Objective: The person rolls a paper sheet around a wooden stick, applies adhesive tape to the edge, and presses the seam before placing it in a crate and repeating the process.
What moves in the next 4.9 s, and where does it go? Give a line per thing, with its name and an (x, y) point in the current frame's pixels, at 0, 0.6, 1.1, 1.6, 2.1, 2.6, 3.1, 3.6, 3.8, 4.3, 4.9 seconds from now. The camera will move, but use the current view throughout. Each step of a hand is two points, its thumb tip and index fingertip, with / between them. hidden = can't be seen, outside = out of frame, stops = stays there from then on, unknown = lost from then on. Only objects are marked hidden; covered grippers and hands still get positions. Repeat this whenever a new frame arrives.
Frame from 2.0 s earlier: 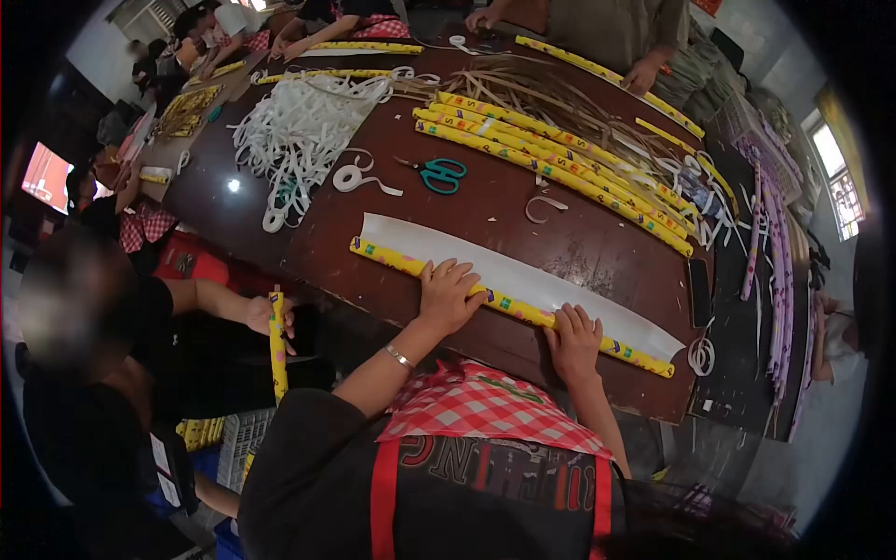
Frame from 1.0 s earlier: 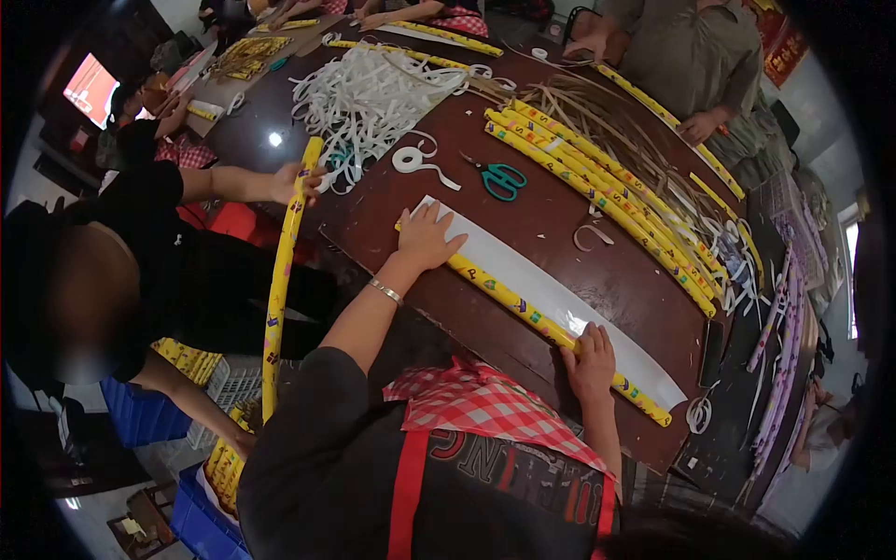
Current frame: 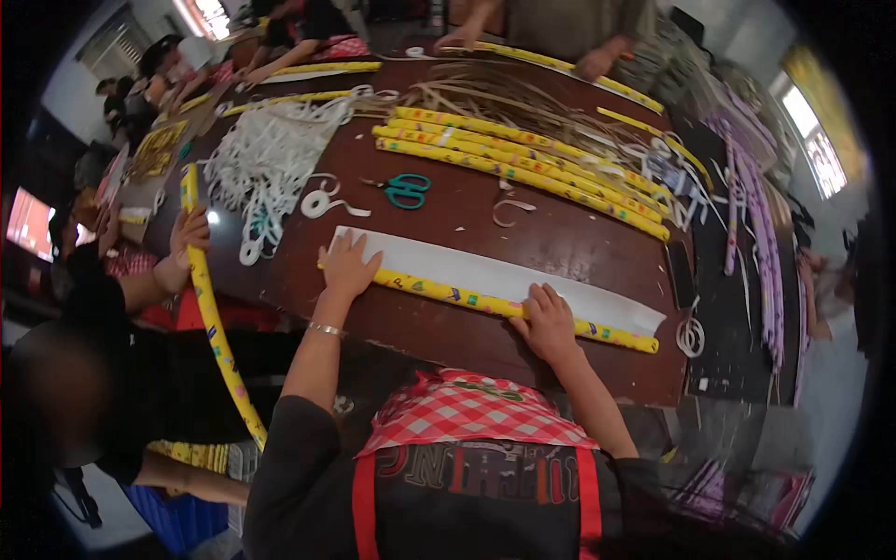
yellow patterned paper rolled around a stick: (483, 300) (518, 310) (513, 313) (515, 312) (518, 312) (506, 309) (474, 306) (464, 302) (458, 300) (435, 303) (429, 298)
black smartphone: (680, 274) (680, 274) (677, 263) (684, 279) (677, 306) (661, 264) (660, 274) stops
left hand: (378, 257)/(360, 234) (503, 292)/(499, 279) (502, 299)/(498, 280) (505, 299)/(498, 276) (504, 296)/(498, 274) (508, 296)/(499, 276) (500, 298)/(482, 284) (478, 322)/(469, 309) (480, 337)/(474, 317) (476, 342)/(467, 322) (475, 343)/(467, 323)
right hand: (515, 322)/(529, 305) (523, 325)/(536, 312) (664, 281)/(683, 265) (676, 304)/(693, 283) (669, 326)/(687, 309) (652, 280)/(671, 265) (524, 331)/(525, 315) (525, 323)/(525, 307) (525, 324)/(526, 309) (512, 328)/(516, 312) (510, 321)/(516, 304)

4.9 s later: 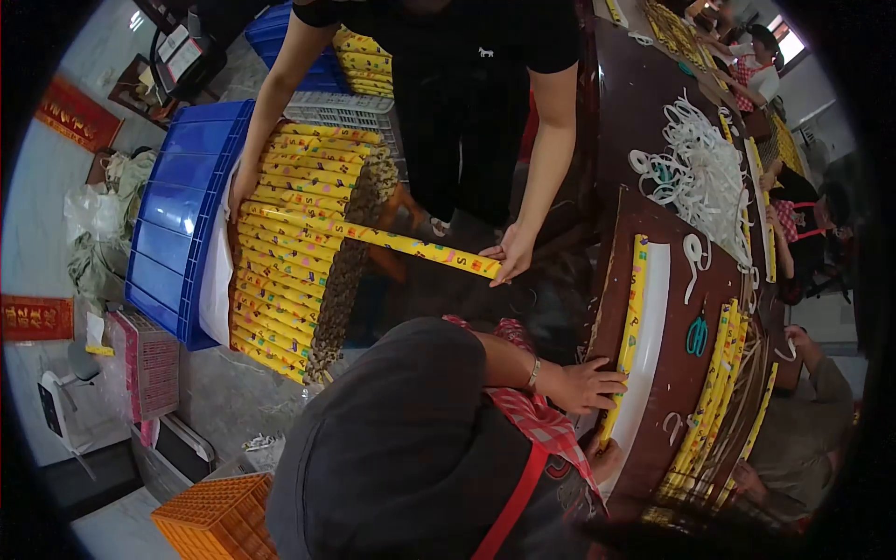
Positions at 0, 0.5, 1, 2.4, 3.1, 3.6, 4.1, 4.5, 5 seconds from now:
yellow patterned paper rolled around a stick: (624, 367) (625, 366) (615, 364) (613, 378) (610, 386) (614, 373) stops
left hand: (588, 413)/(609, 407) (588, 412)/(609, 407) (585, 311)/(589, 276) (630, 332)/(634, 316) (625, 377)/(637, 350) (633, 313)/(642, 295) (643, 271)/(646, 246) stops
right hand: (596, 438)/(607, 441) (594, 437)/(605, 440) (592, 432)/(607, 430) stops

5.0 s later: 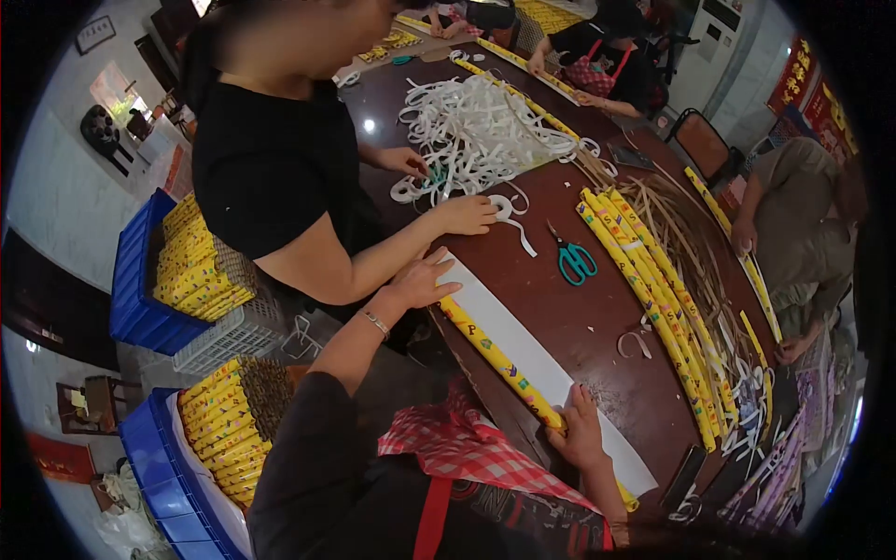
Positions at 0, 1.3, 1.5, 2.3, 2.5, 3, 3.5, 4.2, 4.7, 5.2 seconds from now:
yellow patterned paper rolled around a stick: (521, 382) (502, 368) (499, 363) (500, 362) (506, 366) (510, 371) (508, 361) stops
left hand: (458, 289)/(450, 263) (464, 323)/(474, 287) (452, 303)/(455, 263) (451, 301)/(456, 264) (449, 297)/(451, 258) (425, 247)/(421, 218) (461, 241)/(451, 239) (461, 240)/(446, 208) stops

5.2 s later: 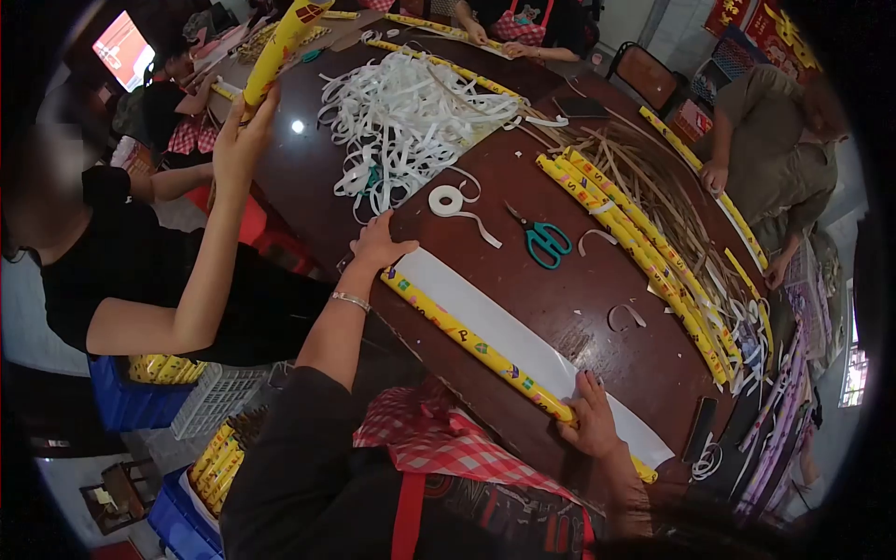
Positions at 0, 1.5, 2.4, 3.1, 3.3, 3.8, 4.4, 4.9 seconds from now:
yellow patterned paper rolled around a stick: (497, 361) (493, 360) (494, 367) (507, 362) (501, 363) (507, 370) (522, 383) (524, 386)
left hand: (414, 248)/(388, 212) (404, 245)/(373, 212) (375, 222)/(384, 223) (515, 355)/(508, 346) (514, 354)/(505, 346) (513, 356)/(503, 349) (556, 429)/(583, 422) outside

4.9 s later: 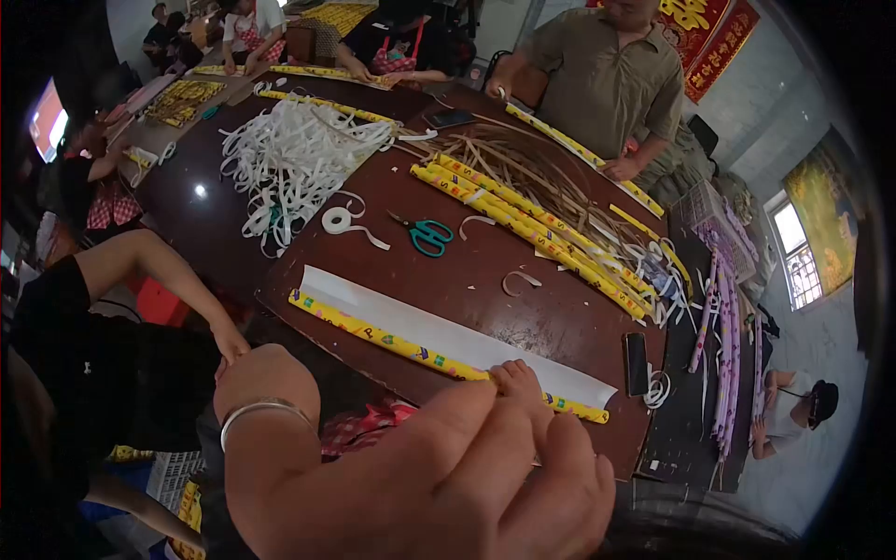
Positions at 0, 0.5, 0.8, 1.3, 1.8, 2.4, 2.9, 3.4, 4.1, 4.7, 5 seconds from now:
yellow patterned paper rolled around a stick: (441, 363) (431, 359) (443, 363) (443, 362) (434, 359) (435, 357) (431, 355) stops
left hand: (571, 490)/(591, 465) (568, 452)/(581, 431) (566, 465)/(584, 445) (447, 368)/(438, 355) (429, 349)/(417, 324) (353, 295)/(330, 275) (339, 293)/(319, 270) (342, 289)/(319, 269) (321, 268)/(311, 267) (312, 264)/(304, 263) (308, 246)/(306, 242)

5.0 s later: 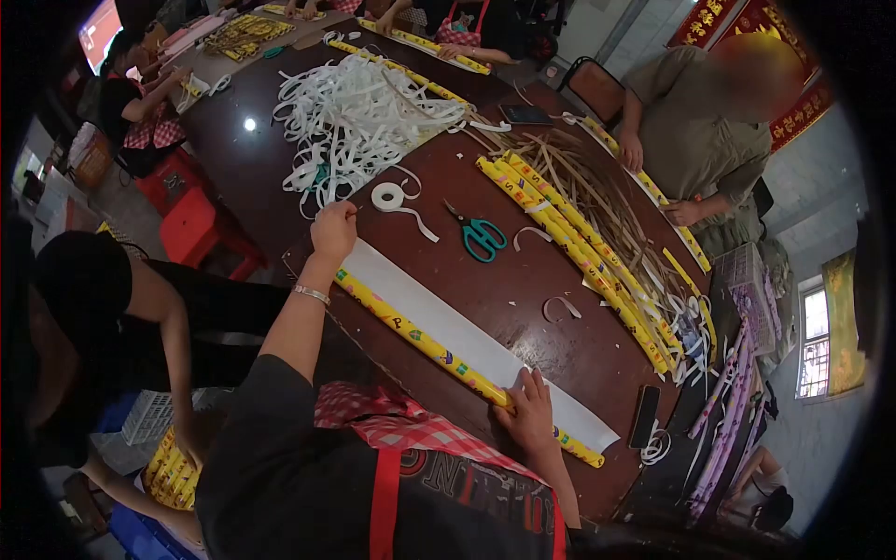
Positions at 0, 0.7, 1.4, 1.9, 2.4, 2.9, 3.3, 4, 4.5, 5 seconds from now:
yellow patterned paper rolled around a stick: (451, 360) (456, 366) (468, 376) (468, 376) (470, 377) (484, 387) (484, 386) (493, 391) stops
white adhesive tape roll: (386, 196) (428, 236) (495, 307) (497, 230) (544, 294) (540, 342) (541, 345) (558, 334) (546, 318) (540, 317)
left hand: (351, 218)/(350, 213) (426, 245)/(417, 236) (487, 331)/(491, 316) (488, 228)/(487, 236) (522, 260)/(553, 285) (526, 311)/(550, 336) (529, 313)/(551, 341) (547, 313)/(551, 328) (539, 314)/(533, 305) (527, 334)/(533, 316)
right hand: (497, 411)/(507, 393) (497, 411)/(508, 393) (497, 410)/(509, 393) (498, 411)/(508, 392) (496, 411)/(508, 392) (497, 410)/(511, 397) (514, 421)/(531, 402) (525, 420)/(542, 407) stops

